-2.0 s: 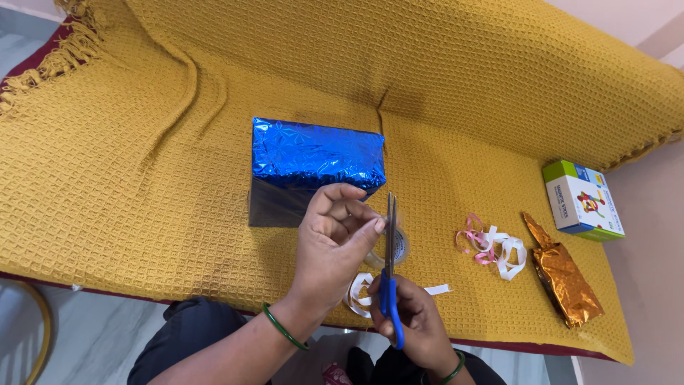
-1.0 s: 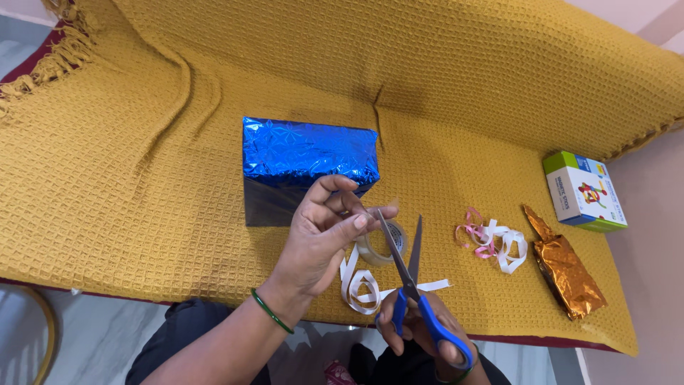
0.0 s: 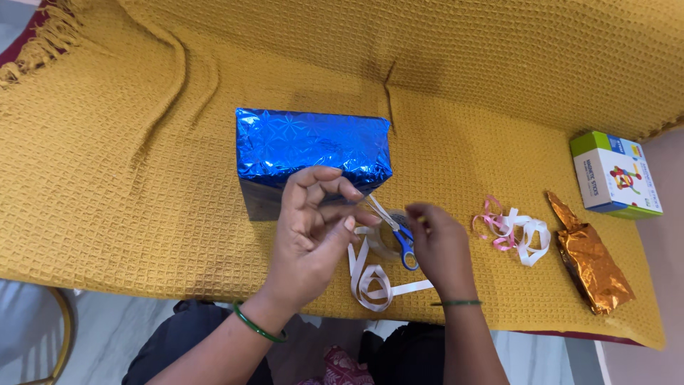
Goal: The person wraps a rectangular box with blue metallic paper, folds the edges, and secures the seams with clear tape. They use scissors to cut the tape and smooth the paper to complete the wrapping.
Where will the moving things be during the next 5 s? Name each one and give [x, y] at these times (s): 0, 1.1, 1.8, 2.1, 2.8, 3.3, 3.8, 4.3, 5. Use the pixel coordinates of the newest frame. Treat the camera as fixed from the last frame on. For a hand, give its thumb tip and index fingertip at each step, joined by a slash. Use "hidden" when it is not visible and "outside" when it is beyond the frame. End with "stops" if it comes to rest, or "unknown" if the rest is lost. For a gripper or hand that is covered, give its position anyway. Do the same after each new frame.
box wrapped in blue metallic paper: [310, 159] [310, 159] [312, 152] [311, 152] [302, 154] [286, 151] [280, 153] [284, 151] [290, 153]
piece of clear tape: [361, 202] hidden hidden hidden hidden hidden hidden [422, 173] [434, 182]
left hand: [350, 221]/[336, 176] [353, 212]/[336, 207] [365, 193]/[364, 201] [364, 186]/[368, 197] [352, 177]/[356, 182] [321, 195]/[288, 194] [334, 190]/[312, 196] [332, 191]/[307, 184] [336, 204]/[309, 208]
right hand: [411, 220]/[412, 210] [408, 196]/[442, 162] [374, 194]/[431, 179] [377, 192]/[434, 168] [370, 183]/[435, 155] [348, 200]/[421, 169] [347, 197]/[414, 165] [349, 193]/[413, 173] [347, 193]/[422, 182]

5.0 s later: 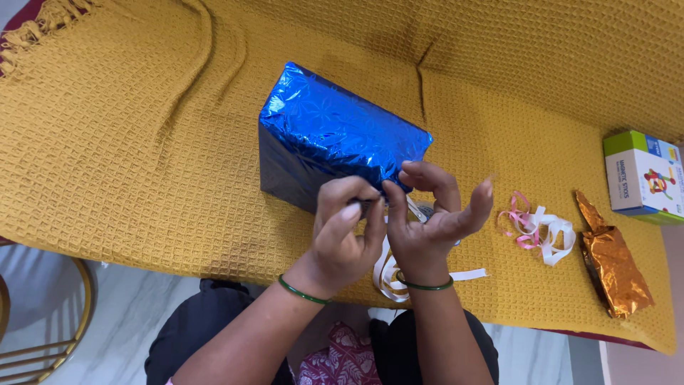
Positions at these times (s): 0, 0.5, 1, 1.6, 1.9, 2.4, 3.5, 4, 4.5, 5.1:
box wrapped in blue metallic paper: [340, 140] [333, 146] [338, 144] [355, 147] [351, 150] [360, 153] [361, 154] [363, 151] [353, 143] [359, 141]
left hand: [378, 196]/[357, 200] [346, 187]/[331, 163] [326, 165]/[317, 129] [272, 134]/[191, 82] [317, 152]/[256, 97] [392, 161]/[410, 108] [394, 181]/[408, 123] [384, 207]/[417, 232] [379, 208]/[397, 236] [402, 190]/[399, 223]
right hand: [386, 183]/[482, 181] [414, 189]/[504, 153] [390, 195]/[461, 156] [428, 170]/[505, 132] [425, 173]/[488, 132] [433, 190]/[507, 186] [406, 206]/[449, 208] [425, 203]/[478, 207] [442, 186]/[459, 165] [437, 190]/[490, 173]

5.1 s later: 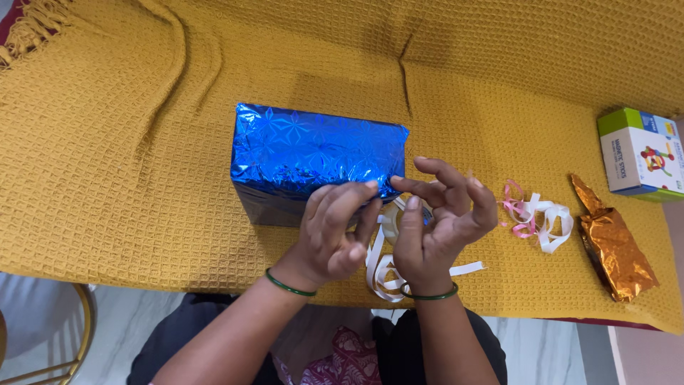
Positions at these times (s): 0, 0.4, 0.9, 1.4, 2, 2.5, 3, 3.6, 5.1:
left hand: [377, 201]/[363, 246] [364, 190]/[369, 221] [356, 186]/[353, 183] [357, 180]/[359, 197] [355, 188]/[326, 184] [360, 188]/[330, 185] [359, 191]/[330, 183] [359, 179]/[335, 202] [352, 175]/[307, 113]
right hand: [416, 198]/[466, 181] [403, 199]/[456, 180] [382, 191]/[454, 156] [369, 187]/[447, 145] [363, 180]/[448, 140] [374, 180]/[442, 149] [365, 181]/[444, 154] [370, 181]/[448, 157] [396, 189]/[431, 164]

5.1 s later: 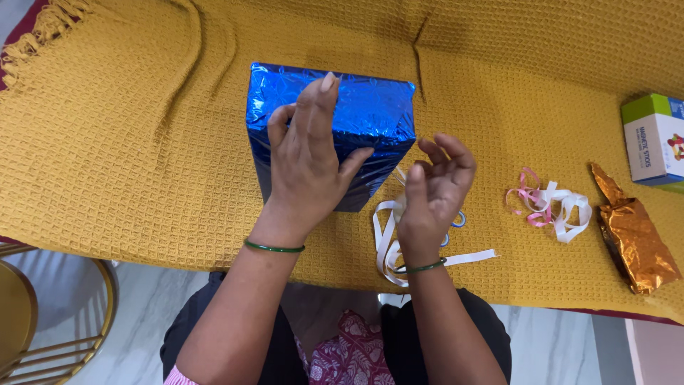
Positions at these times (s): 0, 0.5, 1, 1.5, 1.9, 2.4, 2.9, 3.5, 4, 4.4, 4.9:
left hand: [369, 152]/[329, 83] [374, 146]/[339, 88] [373, 146]/[345, 87] [375, 145]/[349, 89] [376, 145]/[354, 95] [382, 149]/[363, 105] [382, 148]/[366, 109] [380, 155]/[360, 115] [348, 156]/[320, 107] [364, 164]/[358, 124] [374, 168]/[359, 118]
right hand: [412, 166]/[447, 140] [396, 165]/[393, 153] [392, 174]/[391, 148] [397, 166]/[396, 145] [396, 151]/[396, 142] [394, 149]/[399, 147] [396, 150]/[420, 150] [411, 150]/[432, 150] [453, 145]/[456, 136] [420, 173]/[412, 150] [411, 173]/[417, 170]

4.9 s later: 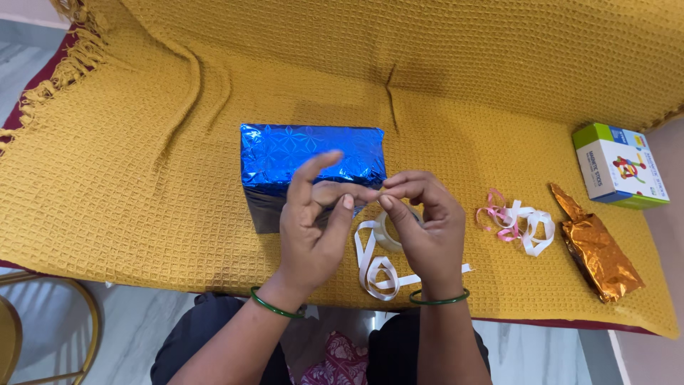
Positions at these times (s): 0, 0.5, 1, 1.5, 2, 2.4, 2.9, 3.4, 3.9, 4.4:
box wrapped in blue metallic paper: [311, 171] [311, 171] [319, 175] [321, 177] [321, 180] [321, 182] [322, 181] [321, 179] [320, 184] [318, 187]
piece of clear tape: [382, 192] [414, 175] [394, 192] [392, 196] [390, 196] [390, 197] [388, 198] [385, 195] hidden hidden
left hand: [351, 197]/[336, 155] [349, 192]/[363, 161] [356, 220]/[373, 199] [374, 231]/[382, 210] [379, 234]/[388, 210] [379, 239]/[392, 213] [376, 233]/[389, 206] [372, 226]/[384, 199] [358, 225]/[377, 197] [362, 224]/[376, 195]
right hand: [384, 200]/[389, 197] [427, 180]/[420, 175] [403, 196]/[397, 194] [398, 199]/[396, 201] [395, 201]/[394, 201] [395, 202]/[396, 205] [391, 200]/[396, 204] [386, 194]/[409, 186] [386, 193]/[402, 188] [389, 192]/[400, 186]

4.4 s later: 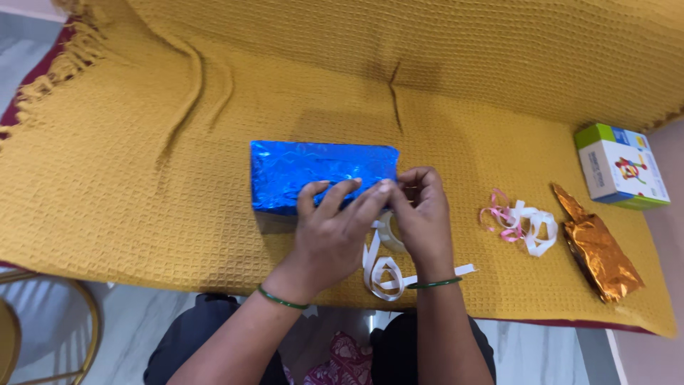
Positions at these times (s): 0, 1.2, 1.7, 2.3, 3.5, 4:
box wrapped in blue metallic paper: [324, 180] [316, 173] [317, 169] [324, 171] [304, 169] [307, 168]
left hand: [367, 216]/[382, 187] [308, 172]/[302, 128] [339, 161]/[327, 115] [252, 147]/[179, 109] [313, 193]/[311, 156] [274, 179]/[242, 166]
right hand: [391, 187]/[402, 182] [401, 200]/[388, 134] [326, 161]/[341, 115] [403, 186]/[412, 151] [310, 207]/[323, 167] [353, 187]/[365, 174]

